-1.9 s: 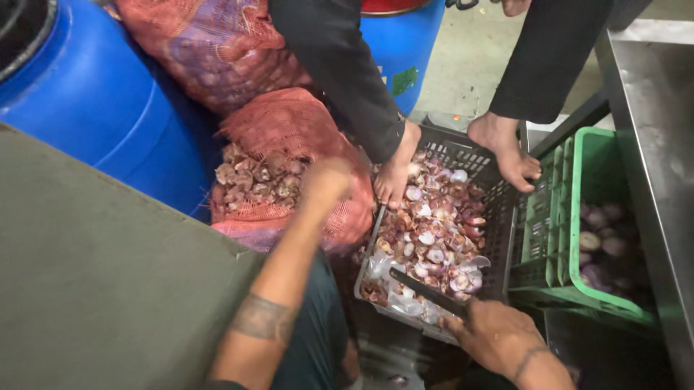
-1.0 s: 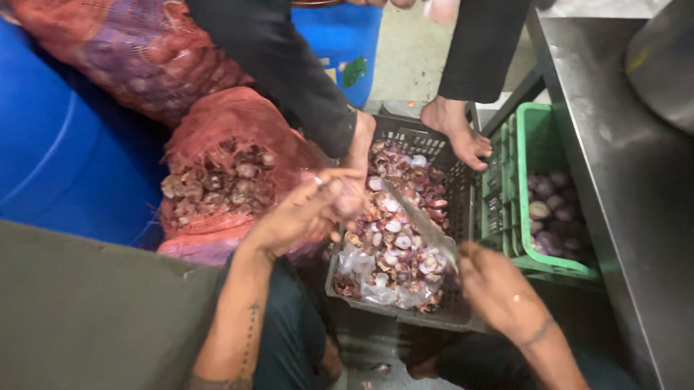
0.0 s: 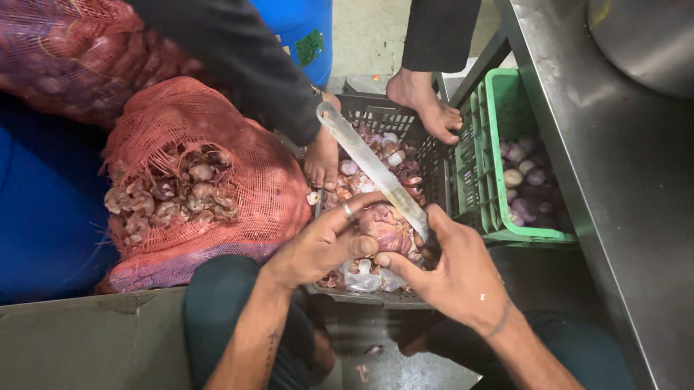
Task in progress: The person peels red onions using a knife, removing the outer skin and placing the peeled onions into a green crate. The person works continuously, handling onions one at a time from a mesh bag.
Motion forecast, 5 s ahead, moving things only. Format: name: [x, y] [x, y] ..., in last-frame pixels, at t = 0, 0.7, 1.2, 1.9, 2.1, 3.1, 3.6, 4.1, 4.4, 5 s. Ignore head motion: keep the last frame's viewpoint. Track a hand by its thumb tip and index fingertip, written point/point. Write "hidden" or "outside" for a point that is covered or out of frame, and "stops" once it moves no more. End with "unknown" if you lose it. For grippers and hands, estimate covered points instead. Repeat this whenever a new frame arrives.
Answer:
long steel knife with black handle: [383, 179] [394, 174] [372, 178] [395, 154] [386, 158] [390, 162] [390, 176] [421, 171] [404, 178] [400, 177]
red onion: [384, 230] [393, 221] [401, 214] [402, 208] [398, 212] [361, 179] [390, 203] [387, 198] [402, 219] [407, 225]
left hand: [373, 243]/[394, 200] [384, 236]/[393, 190] [390, 231]/[402, 184] [378, 203]/[399, 186] [365, 196]/[391, 192] [348, 190]/[345, 170] [387, 216]/[388, 178] [373, 210]/[383, 172] [388, 238]/[403, 194] [391, 241]/[402, 196]
right hand: [382, 262]/[422, 239] [394, 249]/[431, 248] [398, 238]/[407, 237] [415, 210]/[409, 215] [413, 215]/[407, 235] [440, 197]/[420, 227] [413, 231]/[421, 226] [426, 220]/[446, 212] [403, 253]/[437, 234] [404, 255]/[441, 237]

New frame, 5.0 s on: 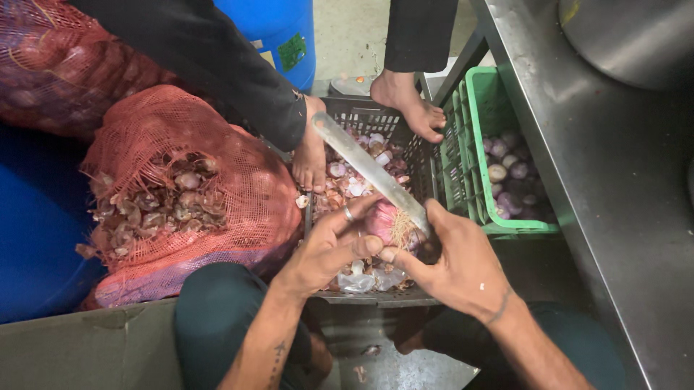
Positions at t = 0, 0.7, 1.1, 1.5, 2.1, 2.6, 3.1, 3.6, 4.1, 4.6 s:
long steel knife with black handle: [380, 179] [375, 179] [366, 180] [368, 173] [408, 172] [368, 193] [375, 165] [383, 170] [397, 166] [417, 161]
red onion: [388, 225] [385, 223] [387, 216] [381, 219] [364, 203] [379, 221] [373, 205] [383, 217] [391, 210] [381, 203]
left hand: [373, 242]/[383, 198] [374, 235]/[388, 197] [375, 229]/[383, 189] [370, 219]/[380, 199] [364, 224]/[340, 173] [386, 247]/[387, 209] [377, 218]/[375, 183] [384, 237]/[385, 187] [397, 236]/[387, 185] [368, 223]/[373, 183]
right hand: [386, 255]/[422, 236] [384, 245]/[412, 243] [389, 234]/[402, 243] [393, 218]/[395, 227] [428, 216]/[464, 221] [395, 246]/[427, 229] [383, 222]/[414, 223] [416, 210]/[415, 245] [422, 204]/[427, 237] [425, 210]/[442, 218]

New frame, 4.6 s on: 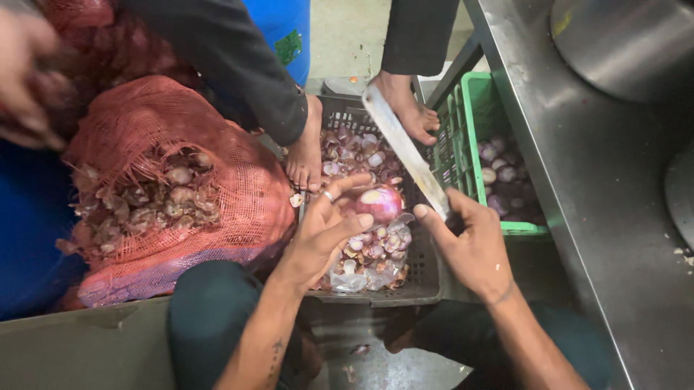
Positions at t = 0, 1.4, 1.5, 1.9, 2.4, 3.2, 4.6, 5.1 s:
long steel knife with black handle: [413, 163] [403, 167] [396, 169] [384, 180] [413, 163] [420, 159] [371, 209] [373, 201]
red onion: [378, 204] [378, 212] [382, 213] [389, 224] [380, 217] [378, 216] [381, 236] [360, 208]
left hand: [366, 223]/[370, 184] [365, 219]/[374, 190] [369, 220]/[377, 192] [394, 244]/[391, 207] [381, 222]/[386, 197] [355, 201]/[388, 212] [353, 229]/[384, 203] [333, 206]/[357, 178]
right hand: [420, 210]/[437, 218] [411, 221]/[418, 201] [404, 229]/[405, 215] [410, 236]/[409, 218] [400, 227]/[402, 207] [420, 224]/[417, 210] [398, 257]/[400, 246] [414, 225]/[435, 251]

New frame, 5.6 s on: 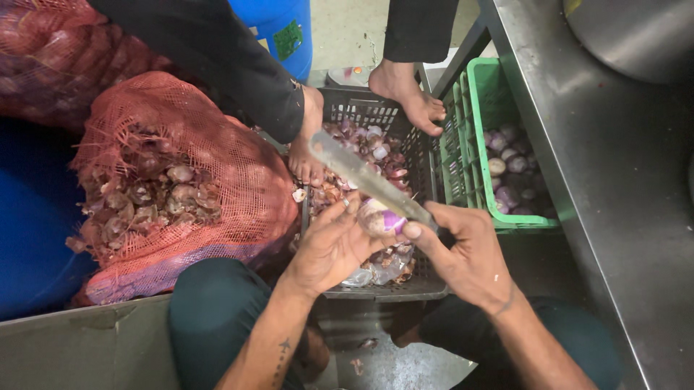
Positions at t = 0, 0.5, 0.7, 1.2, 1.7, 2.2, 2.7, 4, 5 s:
long steel knife with black handle: [380, 190] [412, 182] [436, 153] [390, 180] [390, 183] [378, 200] [381, 197] [386, 201] [374, 223]
red onion: [382, 218] [368, 191] [366, 191] [384, 207] [379, 205] [387, 207] [383, 221] [385, 228] [372, 204]
left hand: [352, 206]/[381, 187] [345, 196]/[352, 170] [341, 195]/[354, 168] [367, 216]/[366, 170] [360, 211]/[355, 175] [368, 217]/[367, 172] [361, 213]/[377, 187] [362, 206]/[390, 195] [348, 194]/[362, 180]
right hand: [405, 228]/[422, 237] [441, 227]/[441, 249] [460, 203]/[464, 236] [414, 220]/[431, 225] [425, 214]/[444, 243] [407, 225]/[423, 236] [403, 233]/[426, 238] [410, 232]/[442, 238] [416, 229]/[451, 243]

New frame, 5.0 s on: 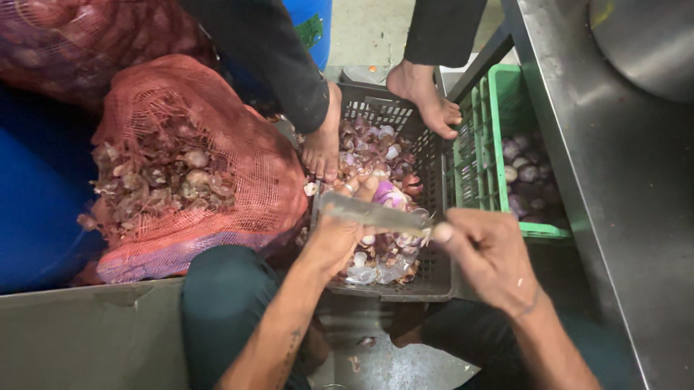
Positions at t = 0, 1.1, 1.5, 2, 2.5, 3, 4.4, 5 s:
long steel knife with black handle: [390, 219] [407, 177] [403, 181] [408, 177] [402, 180] stops
red onion: [387, 199] [399, 204] [401, 211] [397, 200] [402, 209] [396, 201] [399, 204] [400, 211]
left hand: [365, 188]/[378, 175] [373, 196]/[393, 181] [380, 202]/[395, 182] [370, 193]/[389, 179] [379, 199]/[396, 183] [370, 189]/[394, 179] [374, 193]/[390, 180] [379, 196]/[397, 184]
right hand: [434, 227]/[468, 244] [448, 200]/[457, 239] [426, 214]/[443, 226] [438, 210]/[462, 237] [425, 220]/[442, 223] [440, 210]/[456, 241] [425, 212]/[454, 231] [421, 218]/[444, 227]

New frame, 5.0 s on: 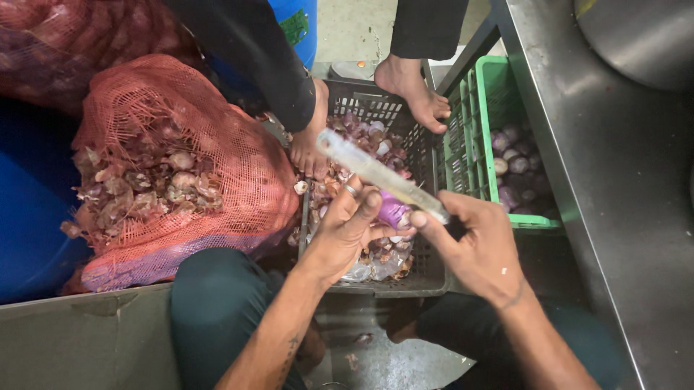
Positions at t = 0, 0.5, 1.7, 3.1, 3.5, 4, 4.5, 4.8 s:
long steel knife with black handle: [390, 182] [408, 176] [432, 203] [401, 246] [400, 241] [394, 252] [410, 247] [412, 205]
red onion: [393, 209] [384, 198] [322, 172] [506, 187] stops
red onion: hidden hidden hidden hidden hidden hidden [161, 161] [330, 213]
left hand: [371, 195]/[389, 182] [352, 179]/[382, 181] [305, 156]/[315, 161] [225, 174]/[223, 156] [227, 179]/[222, 176] [225, 152]/[223, 149] [179, 153]/[165, 157] [322, 201]/[338, 193]
right hand: [414, 216]/[437, 225] [443, 201]/[454, 224] [449, 242]/[468, 232] [415, 274]/[456, 273] [418, 272]/[442, 261] [411, 279]/[433, 261] [429, 277]/[446, 262] [419, 255]/[435, 240]

